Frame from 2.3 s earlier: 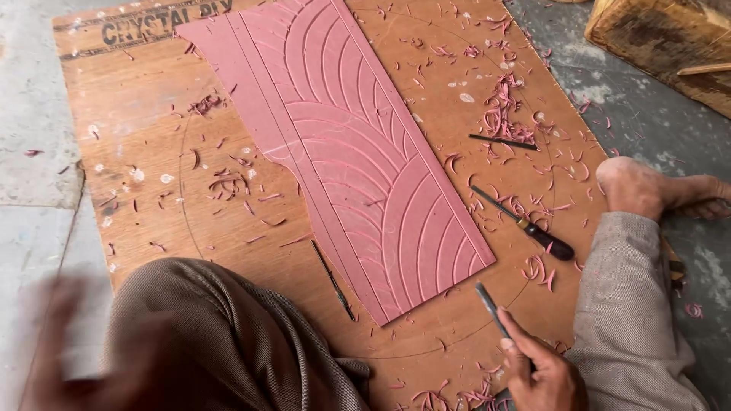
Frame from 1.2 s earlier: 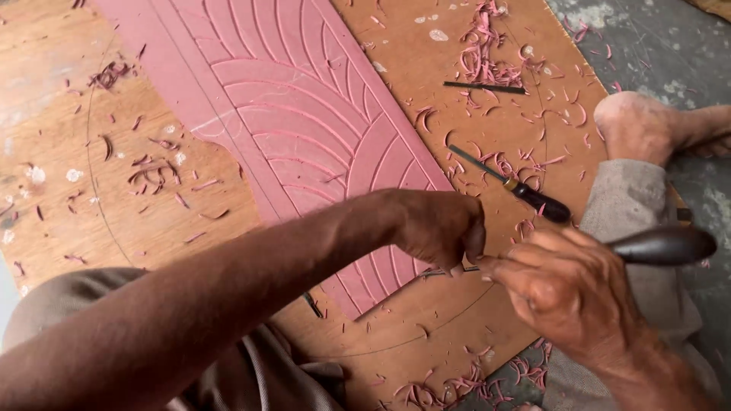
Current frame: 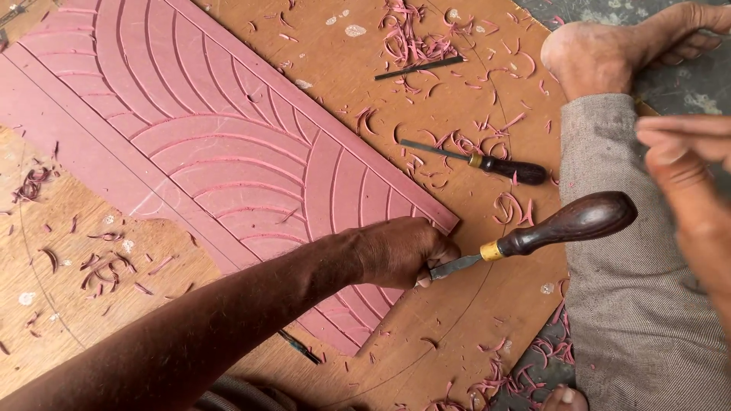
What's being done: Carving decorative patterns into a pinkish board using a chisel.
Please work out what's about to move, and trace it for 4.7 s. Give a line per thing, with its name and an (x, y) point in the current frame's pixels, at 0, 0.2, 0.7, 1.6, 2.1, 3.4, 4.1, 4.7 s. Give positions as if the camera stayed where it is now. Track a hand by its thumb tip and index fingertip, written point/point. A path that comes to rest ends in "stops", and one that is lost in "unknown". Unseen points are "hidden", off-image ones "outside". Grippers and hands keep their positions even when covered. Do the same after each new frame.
large chisel with dark wooden handle and brass ferrule: (508, 244) (511, 246) (509, 253) (502, 259) (505, 229) (508, 249) (510, 247) (504, 249)
left hand: (426, 290)/(430, 278) (429, 289)/(435, 279) (427, 289)/(429, 277) (424, 289)/(445, 274) (424, 269)/(450, 261) (431, 290)/(440, 273) (428, 282)/(437, 270) (429, 286)/(450, 268)
right hand: (660, 140)/(650, 138) (694, 118)/(651, 114) (718, 46)/(617, 162) (710, 69)/(609, 193) (725, 172)/(652, 168) outside/(648, 136) (523, 149)/(548, 191) (698, 48)/(612, 175)

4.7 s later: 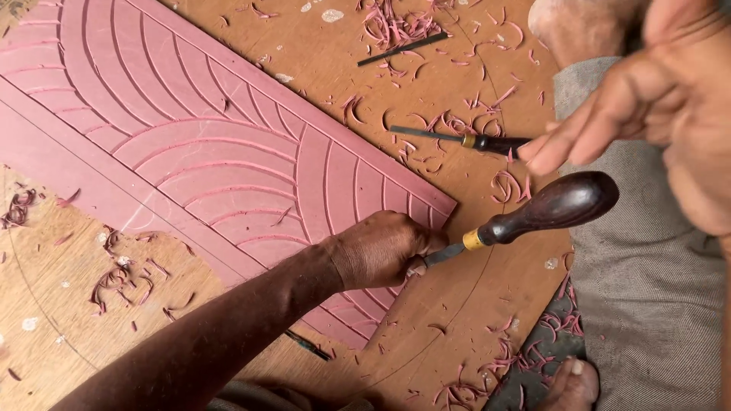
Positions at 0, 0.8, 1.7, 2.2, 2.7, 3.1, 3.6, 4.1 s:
large chisel with dark wooden handle and brass ferrule: (496, 231) hidden (462, 307) (460, 309) (459, 304) (464, 299) (458, 299) (445, 287)
left hand: (421, 273)/(442, 253) outside (411, 316)/(274, 270) (412, 307)/(278, 266) (406, 296)/(276, 265) (406, 299)/(276, 264) (400, 288)/(275, 261) (391, 268)/(277, 260)
right hand: (680, 2)/(597, 148) (601, 53)/(688, 16) (477, 320)/(431, 284) (473, 326)/(430, 285) (480, 325)/(439, 283) (489, 325)/(444, 280) (481, 322)/(435, 277) (456, 303)/(422, 263)

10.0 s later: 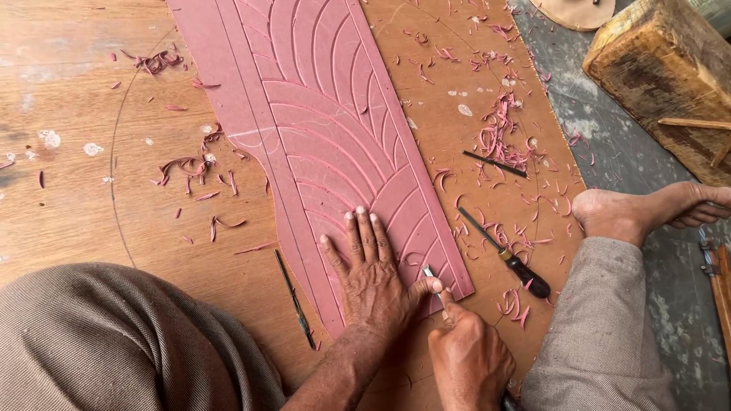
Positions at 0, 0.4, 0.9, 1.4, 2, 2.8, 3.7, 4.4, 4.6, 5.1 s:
large chisel with dark wooden handle and brass ferrule: hidden hidden (484, 331) (489, 325) (486, 322) (485, 320) (506, 302) (514, 286) (520, 277) (500, 311)
left hand: (447, 281)/(371, 216) (445, 271)/(367, 214) (449, 266)/(368, 209) (455, 267)/(368, 209) (456, 263)/(368, 205) (456, 260)/(368, 201) (456, 252)/(363, 198) (460, 249)/(365, 199) (459, 271)/(369, 198) (459, 261)/(376, 193)

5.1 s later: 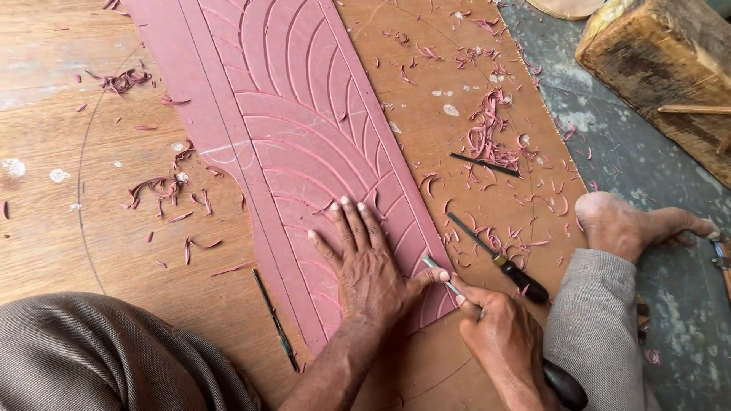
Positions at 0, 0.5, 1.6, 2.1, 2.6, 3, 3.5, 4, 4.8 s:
large chisel with dark wooden handle and brass ferrule: (493, 323) (508, 313) outside (589, 406) (522, 321) (526, 341) (519, 344) (520, 342) (496, 388)
left hand: (447, 273)/(355, 204) (445, 263)/(356, 204) (441, 410)/(390, 311) (481, 391)/(498, 384) (448, 356)/(467, 342) (444, 357)/(467, 346) (449, 363)/(469, 352) (449, 355)/(468, 347) outside
right hand: (465, 303)/(456, 280) (469, 294)/(458, 271) outside/(502, 382) (542, 397)/(529, 398) (687, 368)/(724, 358) (725, 359)/outside outside/(665, 288) outside/(686, 330) (584, 247)/(566, 247)

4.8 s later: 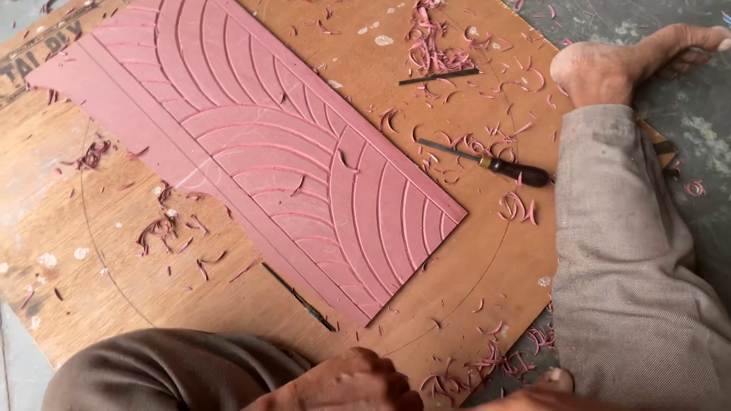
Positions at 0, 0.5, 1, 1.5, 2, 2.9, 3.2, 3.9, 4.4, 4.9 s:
large chisel with dark wooden handle and brass ferrule: (464, 281) (455, 313) (455, 319) (456, 316) (449, 317) (446, 311) (442, 307) (437, 310) (434, 307) (430, 301)
left hand: outside/(412, 394) (408, 322)/(297, 249) (409, 301)/(297, 253) (405, 292)/(298, 250) (405, 291)/(298, 250) (394, 283)/(295, 249) (388, 276)/(294, 249) (391, 282)/(289, 247) (384, 275)/(287, 246) (384, 273)/(286, 247)
right hand: (481, 120)/(475, 128) (463, 325)/(424, 283) (465, 331)/(420, 294) (460, 331)/(418, 287) (458, 334)/(420, 288) (449, 328)/(415, 283) (443, 322)/(411, 277) (447, 334)/(413, 281) (439, 322)/(410, 276) (433, 318)/(404, 271)

